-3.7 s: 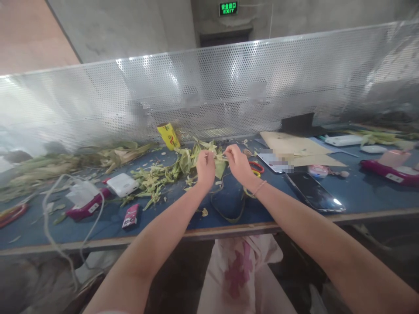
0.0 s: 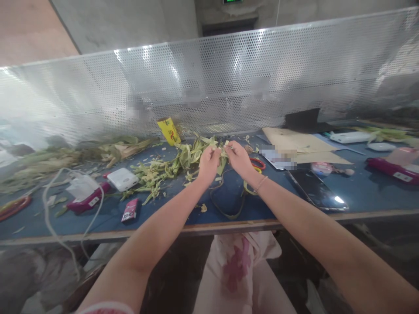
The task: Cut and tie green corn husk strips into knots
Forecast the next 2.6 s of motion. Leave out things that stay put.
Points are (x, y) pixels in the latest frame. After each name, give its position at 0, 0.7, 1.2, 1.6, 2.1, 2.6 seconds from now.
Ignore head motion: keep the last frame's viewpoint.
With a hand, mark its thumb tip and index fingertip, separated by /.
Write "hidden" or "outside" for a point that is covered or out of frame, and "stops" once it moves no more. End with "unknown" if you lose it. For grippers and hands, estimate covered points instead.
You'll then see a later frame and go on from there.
left hand: (221, 148)/(217, 157) (220, 149)/(219, 156) (217, 146)/(213, 155) (222, 148)/(220, 159) (228, 152)/(227, 158) (220, 146)/(218, 159)

